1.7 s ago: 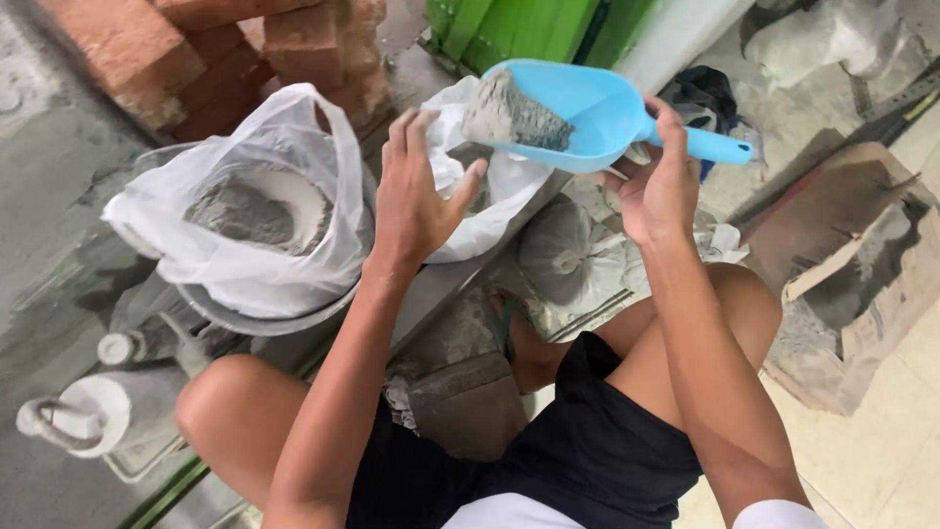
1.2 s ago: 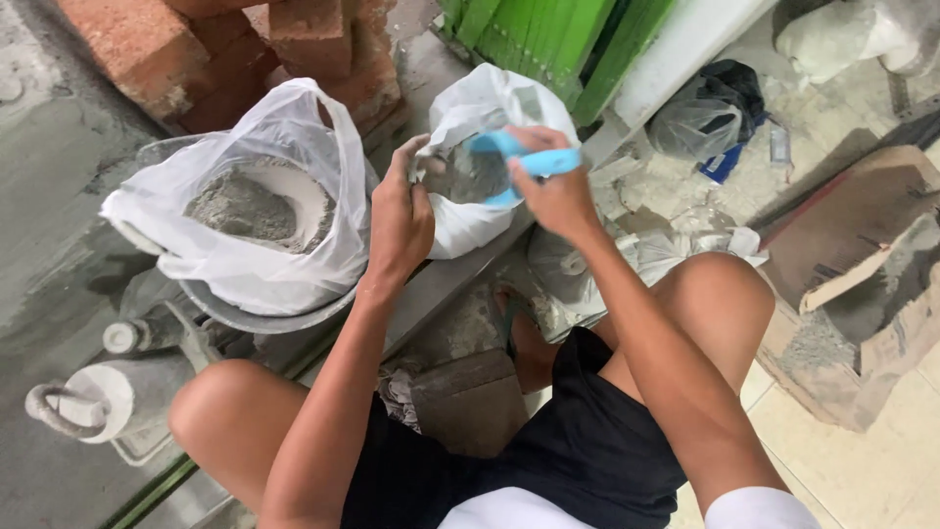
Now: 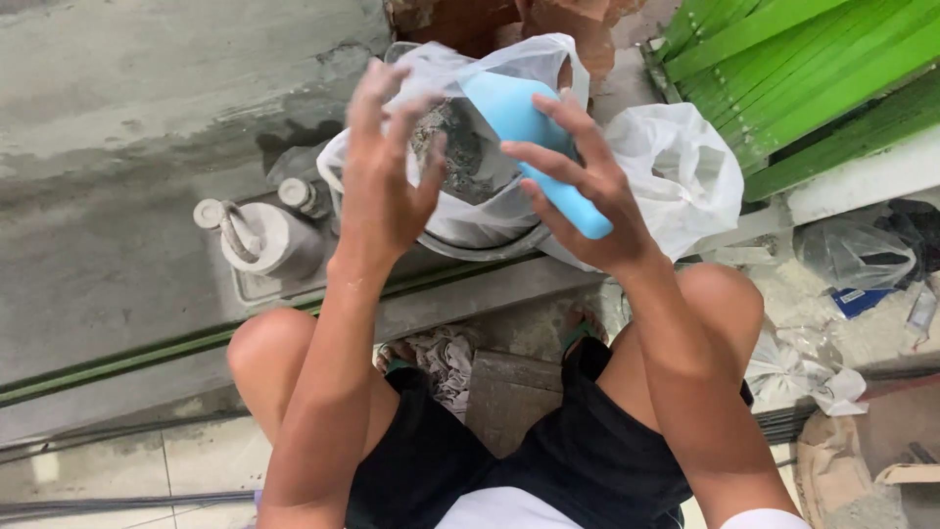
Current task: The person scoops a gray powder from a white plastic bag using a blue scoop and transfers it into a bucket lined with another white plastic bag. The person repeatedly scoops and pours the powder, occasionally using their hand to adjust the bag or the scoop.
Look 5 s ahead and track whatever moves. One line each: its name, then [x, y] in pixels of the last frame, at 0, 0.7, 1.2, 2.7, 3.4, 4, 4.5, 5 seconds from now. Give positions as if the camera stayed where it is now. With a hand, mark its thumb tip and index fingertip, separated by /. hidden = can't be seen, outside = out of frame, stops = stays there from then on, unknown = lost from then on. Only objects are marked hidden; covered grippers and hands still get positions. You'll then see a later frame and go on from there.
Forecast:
blue plastic scoop: [526, 129] [475, 154] [523, 140] [562, 121] [706, 120] [817, 193] [719, 185] [778, 161]
small white plastic bag: [668, 176] [668, 176] [668, 176] [668, 176] [668, 176] [670, 188] [689, 184] [688, 193]
left hand: [435, 134]/[439, 96] [388, 88]/[396, 119] [395, 92]/[407, 120] [395, 95]/[404, 89] [586, 157]/[590, 131] [631, 195]/[633, 183] [656, 183]/[649, 125] [663, 198]/[641, 199]
right hand: [531, 180]/[510, 150] [474, 197]/[462, 150] [531, 155]/[532, 102] [626, 111]/[616, 89] [805, 150]/[758, 141] [910, 211]/[884, 199] [756, 181]/[765, 150] [786, 165]/[833, 123]

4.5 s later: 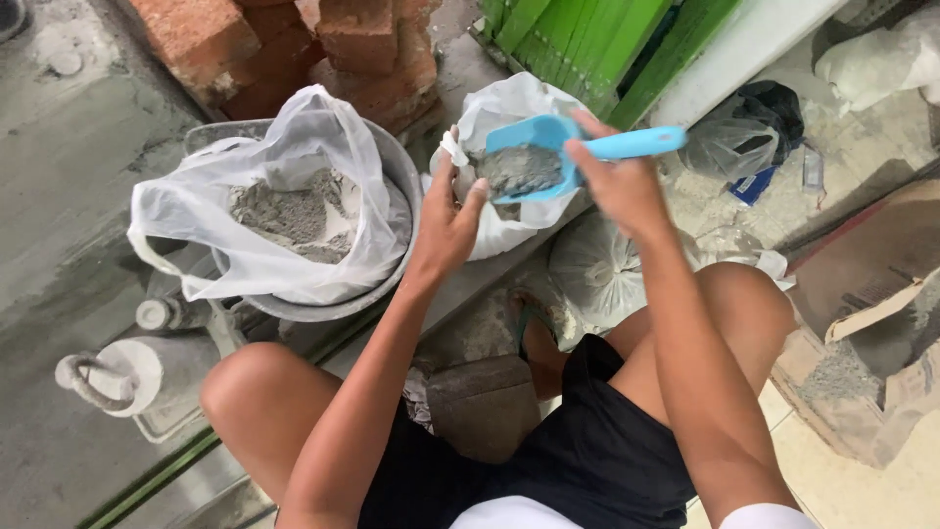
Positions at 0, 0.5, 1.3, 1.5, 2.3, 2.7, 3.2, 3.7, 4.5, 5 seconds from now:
blue plastic scoop: [546, 156] [572, 122] [317, 209] [303, 212] [329, 185] [355, 163] [401, 130] [582, 109] [579, 158] [534, 135]
small white plastic bag: [511, 169] [510, 179] [475, 179] [475, 179] [475, 179] [475, 179] [475, 179] [475, 179] [524, 174] [504, 180]
left hand: [482, 179]/[455, 126] [490, 193]/[476, 198] [246, 241]/[206, 261] [232, 258]/[223, 298] [223, 249]/[232, 276] [212, 244]/[217, 273] [174, 227]/[162, 176] [459, 184]/[414, 128] [465, 183]/[472, 136] [434, 197]/[432, 147]
right hand: [570, 143]/[573, 108] [579, 123]/[599, 72] [336, 241]/[293, 225] [316, 247]/[281, 216] [353, 170]/[357, 137] [401, 142]/[401, 116] [476, 127]/[473, 84] [676, 123]/[656, 93] [618, 150]/[614, 131] [525, 169]/[512, 134]

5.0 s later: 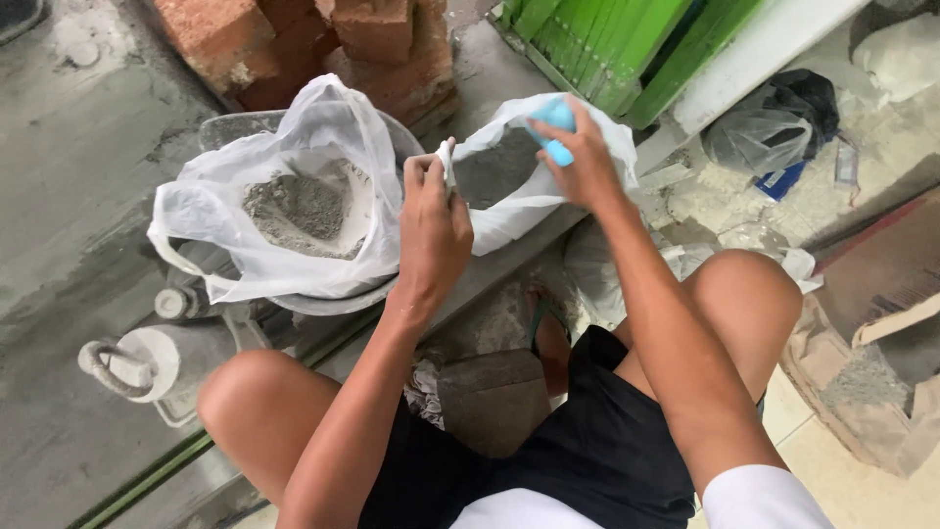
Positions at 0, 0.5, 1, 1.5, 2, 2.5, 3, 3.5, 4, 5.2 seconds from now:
blue plastic scoop: [554, 125] [583, 113] [369, 116] [287, 217] [294, 196] [305, 191] [330, 169] [367, 140] [508, 87] [516, 164]
large translucent white plastic bag of powder: [286, 198] [286, 198] [286, 198] [275, 212] [266, 212] [279, 204] [270, 213] [274, 206] stops
small white plastic bag: [521, 173] [533, 187] [443, 208] [443, 208] [443, 208] [443, 208] [443, 208] [443, 208] [443, 208] [523, 181]
left hand: [449, 189]/[447, 138] [490, 201]/[471, 175] [267, 147]/[177, 91] [219, 183]/[230, 188] [210, 165]/[207, 170] [209, 164]/[232, 188] [175, 158]/[207, 169] [43, 148]/[61, 119] [286, 111]/[306, 66] [448, 128]/[454, 96]
right hand: [543, 160]/[530, 124] [607, 91]/[627, 46] [434, 137]/[441, 41] [336, 245]/[289, 243] [304, 205]/[297, 168] [326, 185]/[329, 151] [359, 152]/[370, 124] [425, 124]/[424, 96] [600, 101]/[590, 67] [520, 194]/[500, 172]

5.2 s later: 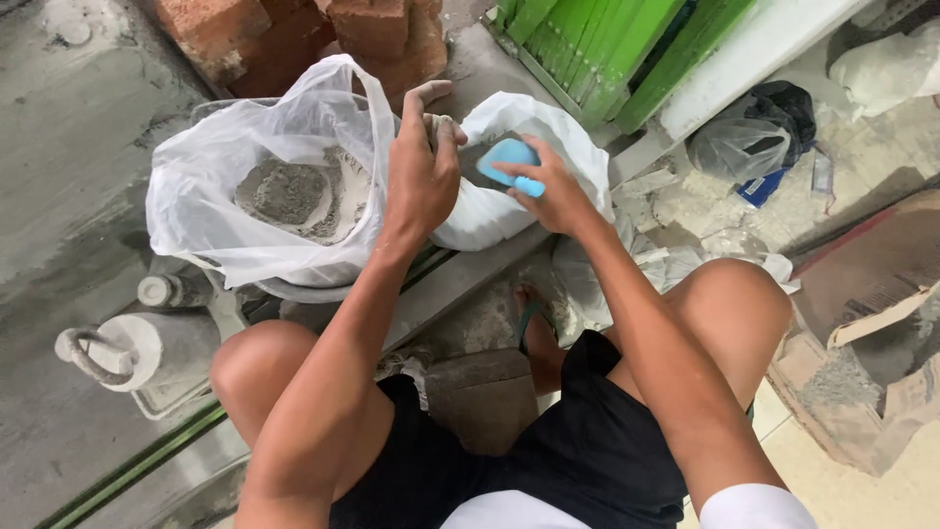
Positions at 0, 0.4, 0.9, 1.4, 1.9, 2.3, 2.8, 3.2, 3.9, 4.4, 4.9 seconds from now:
blue plastic scoop: [508, 163] [572, 107] [576, 34] [334, 154] [292, 154] [279, 159] [321, 185] [324, 189] [340, 162] [346, 126] [355, 99]
small white plastic bag: [517, 173] [505, 157] [471, 165] stops
left hand: [445, 121]/[451, 90] [421, 112]/[420, 76] [406, 143]/[406, 110] [199, 171]/[148, 145] [318, 260]/[320, 263] [333, 276]/[340, 288] [278, 231]/[213, 203] [290, 222]/[228, 207] [165, 230]/[189, 240] [113, 184]/[92, 185] [137, 145]/[115, 105]
right hand: [512, 192]/[493, 170] [562, 137]/[556, 109] [650, 34]/outside [384, 173]/[358, 113] [323, 189]/[282, 158] [308, 190]/[250, 164] [334, 181]/[330, 148] [336, 182]/[337, 154] [376, 136]/[376, 119] [402, 100]/[400, 80] [426, 84]/[427, 64]

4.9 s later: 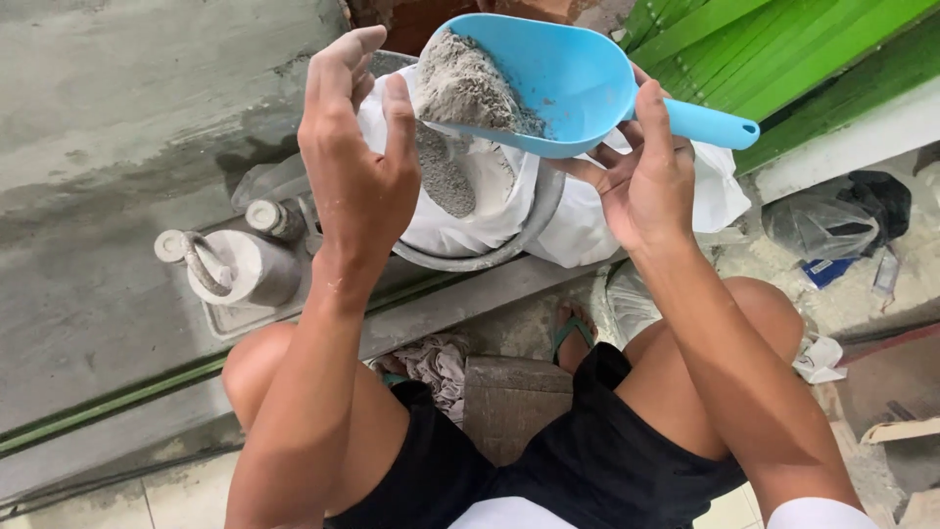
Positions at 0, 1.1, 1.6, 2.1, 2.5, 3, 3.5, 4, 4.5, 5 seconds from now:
blue plastic scoop: [551, 88] [793, 113] [795, 189] [667, 166] [623, 157] [666, 135] [679, 134] [642, 176] [650, 113] [730, 131]
small white plastic bag: [595, 217] [595, 217] [673, 200] [658, 198] [647, 186] [642, 185] [639, 190] [645, 184] [641, 167] [605, 177]
left hand: [393, 80]/[381, 38] [654, 124]/[607, 48] [636, 172]/[628, 170] [624, 146]/[631, 123] [602, 137]/[602, 114] [603, 133]/[605, 133] [609, 135]/[598, 137] [628, 132]/[612, 123] [633, 137]/[625, 129] [596, 142]/[573, 112]
right hand: [648, 93]/[625, 73] [905, 159]/[861, 124] [889, 205]/[862, 195] [722, 160]/[716, 151] [617, 183]/[613, 150] [650, 166]/[643, 138] [664, 161]/[661, 130] [640, 188]/[631, 161] [636, 146]/[630, 126] [763, 105]/[796, 64]

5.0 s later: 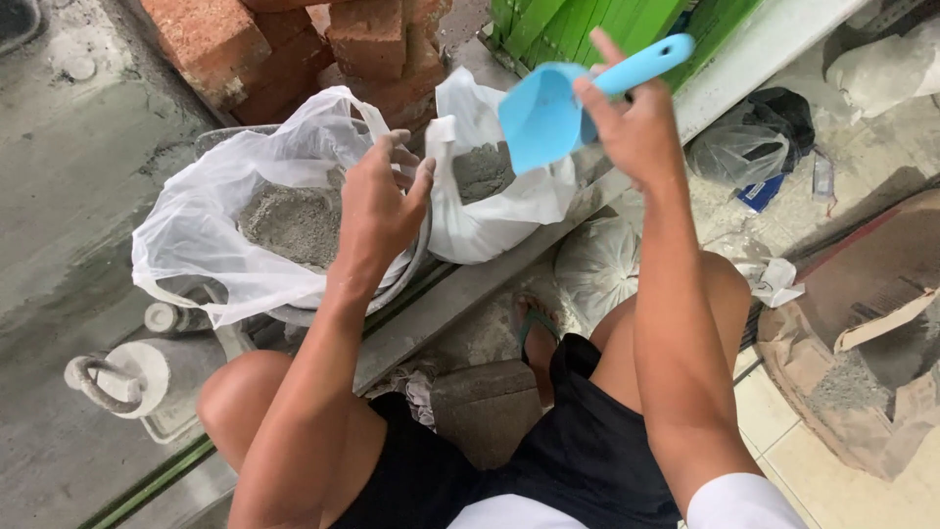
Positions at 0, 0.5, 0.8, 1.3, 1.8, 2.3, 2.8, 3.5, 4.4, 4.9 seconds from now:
blue plastic scoop: [561, 112] [487, 39] [304, 150] [263, 205] [273, 208] [313, 177] [374, 115] [658, 83] [581, 127] [514, 155]
large translucent white plastic bag of powder: [272, 213] [272, 213] [288, 233] [268, 222] [253, 228] [264, 225] [286, 208] stops
small white plastic bag: [492, 176] [492, 176] [492, 176] [492, 176] [492, 176] [492, 176] [492, 176] [506, 173] [511, 180] [510, 160]
left hand: [434, 161]/[409, 135] [224, 164]/[177, 125] [203, 220]/[181, 269] [168, 205]/[173, 252] [163, 190]/[174, 237] [156, 188]/[177, 213] [150, 185]/[133, 147] [532, 169]/[483, 122] [467, 165]/[469, 171] [451, 166]/[452, 173]
right hand: [576, 82]/[598, 33] [596, 39]/outside [370, 143]/[334, 77] [280, 221]/[246, 199] [285, 185]/[284, 175] [349, 139]/[349, 130] [453, 93]/[446, 81] [755, 100]/[727, 79] [650, 100]/[628, 106] [512, 173]/[500, 148]

